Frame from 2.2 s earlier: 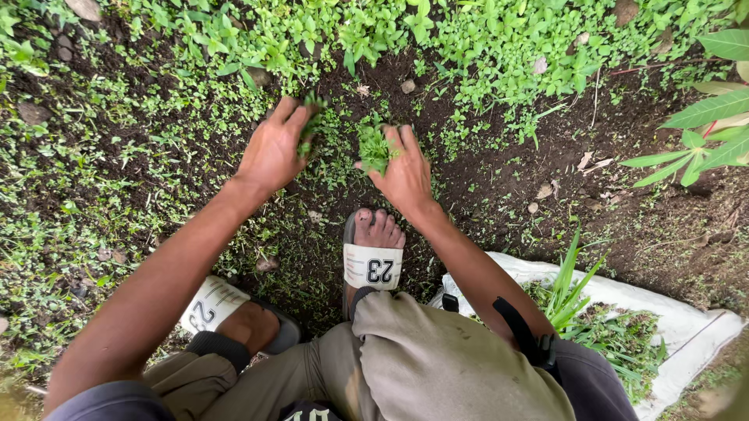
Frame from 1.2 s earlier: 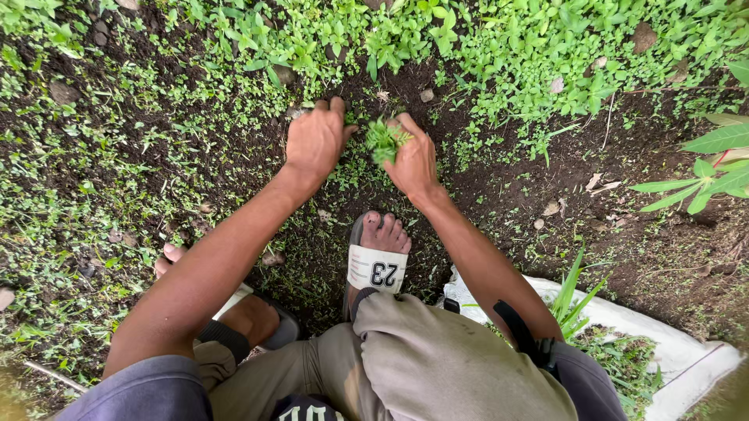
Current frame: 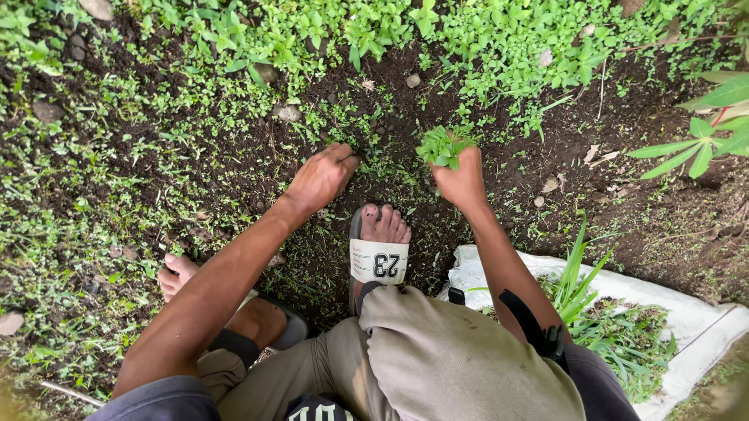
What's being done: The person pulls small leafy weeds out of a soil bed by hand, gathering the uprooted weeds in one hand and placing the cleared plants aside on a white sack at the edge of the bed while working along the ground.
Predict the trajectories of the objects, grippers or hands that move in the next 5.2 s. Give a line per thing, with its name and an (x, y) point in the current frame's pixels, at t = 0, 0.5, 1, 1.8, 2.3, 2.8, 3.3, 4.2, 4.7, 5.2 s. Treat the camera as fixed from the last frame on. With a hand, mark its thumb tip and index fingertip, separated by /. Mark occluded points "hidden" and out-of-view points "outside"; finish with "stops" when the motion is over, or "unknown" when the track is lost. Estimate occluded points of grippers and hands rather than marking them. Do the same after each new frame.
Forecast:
large bunch of leafy green weeds: (441, 147) (415, 181) (487, 178) (468, 180) (472, 133) (468, 117) (400, 128) (389, 152) (377, 141) (456, 143)
small tuft of green weeds: hidden hidden (364, 166) (384, 166) (399, 166) (364, 146) (327, 125) hidden hidden hidden
left hand: (343, 164)/(351, 164) (372, 173)/(379, 151) (358, 166)/(378, 155) (411, 135)/(420, 132) (403, 164)/(410, 155) (357, 179)/(372, 152) (328, 130)/(329, 114) (322, 153)/(328, 138) (332, 163)/(337, 151) (318, 171)/(333, 168)
right hand: (431, 156)/(427, 145) (406, 186)/(420, 174) (465, 176)/(468, 168) (446, 172)/(448, 159) (464, 136)/(466, 126) (462, 119)/(469, 105) (391, 135)/(397, 120) (393, 165)/(393, 157) (380, 153)/(381, 126) (434, 138)/(439, 131)

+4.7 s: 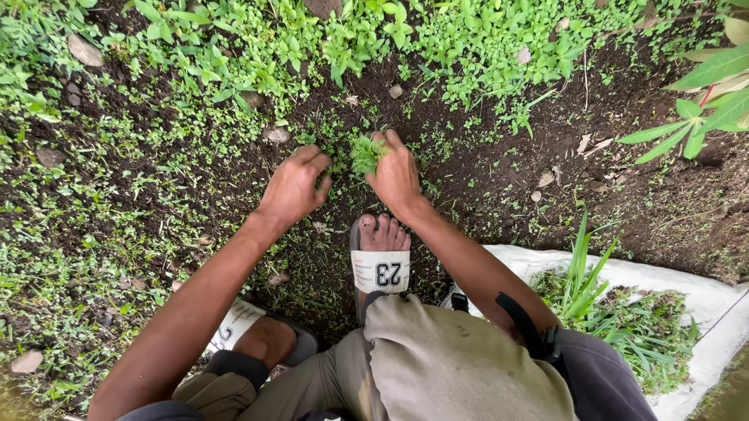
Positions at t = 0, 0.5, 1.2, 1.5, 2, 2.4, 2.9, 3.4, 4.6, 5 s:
large bunch of leafy green weeds: (366, 153) (443, 148) (401, 166) (367, 162) (357, 145) (375, 155) (362, 156) (331, 158) (334, 180) (417, 142)
small tuft of green weeds: hidden hidden (312, 139) (311, 166) (299, 160) (312, 158) (314, 153) hidden hidden hidden
left hand: (324, 179)/(328, 166) (312, 187)/(327, 183) (308, 148)/(311, 133) (292, 170)/(312, 160) (300, 160)/(301, 147) (314, 163)/(318, 152) (314, 157)/(320, 147) (307, 152)/(318, 117) (306, 200)/(309, 178) (324, 213)/(340, 209)
right hand: (370, 165)/(369, 139) (421, 146)/(426, 138) (387, 170)/(382, 154) (362, 167)/(356, 149) (351, 154)/(356, 126) (359, 164)/(356, 157) (350, 160)/(345, 146) (333, 141)/(317, 116) (339, 189)/(334, 181) (415, 157)/(408, 146)

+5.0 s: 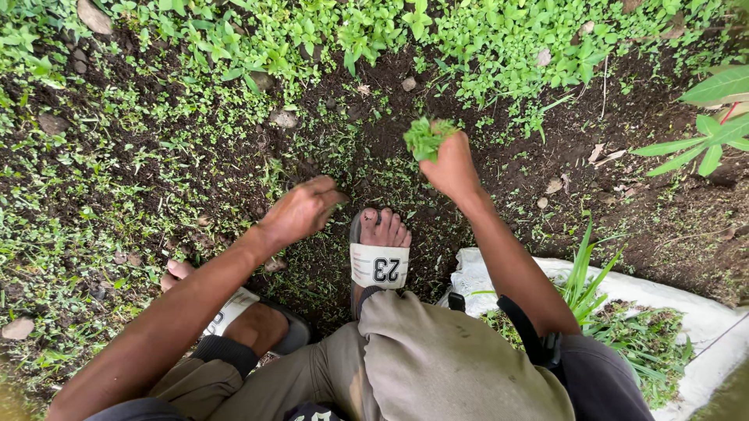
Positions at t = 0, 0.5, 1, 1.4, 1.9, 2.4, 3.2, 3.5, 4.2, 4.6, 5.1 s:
large bunch of leafy green weeds: (426, 138) (393, 176) (466, 168) (457, 135) (532, 271) hidden hidden hidden hidden hidden hidden
small bunch of weeds with roots: hidden hidden hidden hidden hidden hidden hidden (504, 143) (530, 129) (533, 135) (509, 165)
left hand: (327, 203)/(343, 200) (307, 191)/(303, 167) (278, 173)/(294, 158) (352, 170)/(362, 157) (521, 268)/(525, 257) (630, 377)/(629, 340) (186, 150)/(158, 113) (232, 178)/(214, 141) (279, 110)/(267, 86) (299, 128)/(246, 121) (293, 129)/(256, 114)
right hand: (423, 153)/(416, 141) (395, 188)/(396, 154) (445, 169)/(447, 158) (452, 138)/(462, 122) (516, 277)/(521, 251) (434, 231)/(451, 201) (528, 112)/(547, 105) (502, 130)/(504, 137) (526, 121)/(524, 124) (517, 127)/(534, 123) (498, 165)/(499, 167)

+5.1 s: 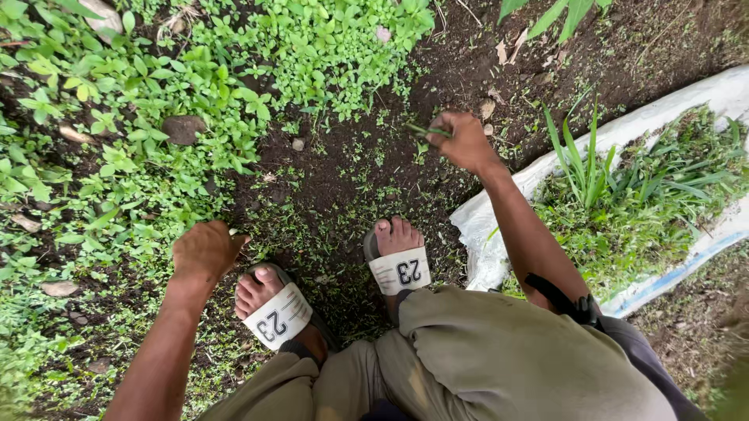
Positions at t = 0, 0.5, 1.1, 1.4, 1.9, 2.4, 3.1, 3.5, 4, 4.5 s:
small bunch of weeds with roots: (431, 131) (400, 105) (371, 118) (367, 113) (360, 103) (325, 137) (324, 136) (318, 110) (310, 78) (296, 95)
bunch of broad-leaved weeds: hidden hidden hidden hidden (232, 159) (233, 158) (227, 159) (224, 163) (224, 167) (263, 109)
left hand: (248, 239)/(216, 249) (260, 238)/(223, 244) (243, 238)/(225, 246) (247, 206)/(234, 212) (245, 172)/(217, 131) (237, 157)/(238, 148) (228, 160)/(233, 157) (227, 163)/(234, 163) (234, 164)/(239, 167) (259, 123)/(257, 98)
right hand: (422, 138)/(424, 138) (397, 112)/(396, 106) (364, 105)/(362, 106) (353, 111)/(361, 79) (346, 108)/(343, 106) (311, 129)/(308, 128) (308, 132)/(308, 134) (283, 78)/(281, 35) (298, 94)/(299, 77) (299, 104)/(285, 103)

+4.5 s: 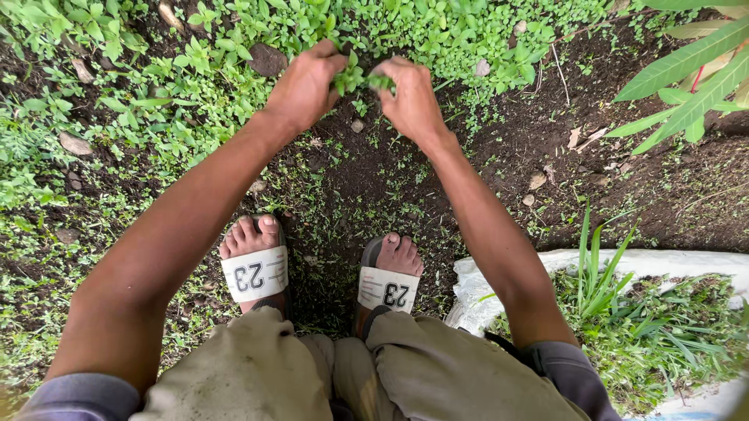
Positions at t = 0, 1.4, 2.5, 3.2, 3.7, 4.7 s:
small bunch of weeds with roots: (380, 82) (441, 113) (411, 104) (450, 122) (425, 131) (412, 163)
bunch of broad-leaved weeds: (346, 78) (306, 115) (343, 91) (351, 108) (354, 122) (339, 131)
left hand: (335, 89)/(346, 67) (305, 125)/(312, 117) (338, 99)/(351, 81) (338, 114)/(359, 95) (335, 113)/(353, 116) (322, 135)/(337, 126)
right hand: (379, 91)/(367, 84) (420, 116)/(423, 113) (397, 106)/(406, 99) (431, 123)/(434, 121) (428, 136)/(419, 133) (393, 183)/(417, 148)

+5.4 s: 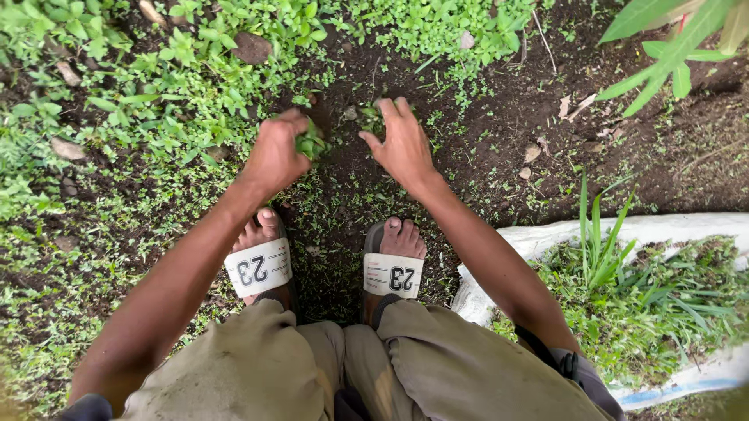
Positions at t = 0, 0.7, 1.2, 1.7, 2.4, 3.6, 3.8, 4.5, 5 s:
small bunch of weeds with roots: (373, 119) (354, 193) (346, 209) (347, 210) (345, 212) (348, 211) (346, 211) (345, 214) (352, 211)
bunch of broad-leaved weeds: (310, 144) (235, 104) (198, 91) (217, 73) hidden (231, 91) (254, 130) (254, 80) (199, 89)
left hand: (300, 148)/(313, 134) (226, 116)/(237, 95) (213, 89)/(200, 74) (205, 79)/(213, 51) (248, 95)/(218, 62) (224, 89)/(234, 73) (243, 122)/(257, 114) (241, 86)/(243, 56) (208, 81)/(205, 65)
right hand: (369, 136)/(380, 112) (342, 202)/(342, 190) (331, 219)/(332, 205) (334, 223)/(337, 207) (331, 223)/(334, 208) (331, 223)/(334, 209) (329, 222)/(331, 207) (328, 225)/(331, 212) (335, 224)/(337, 211)

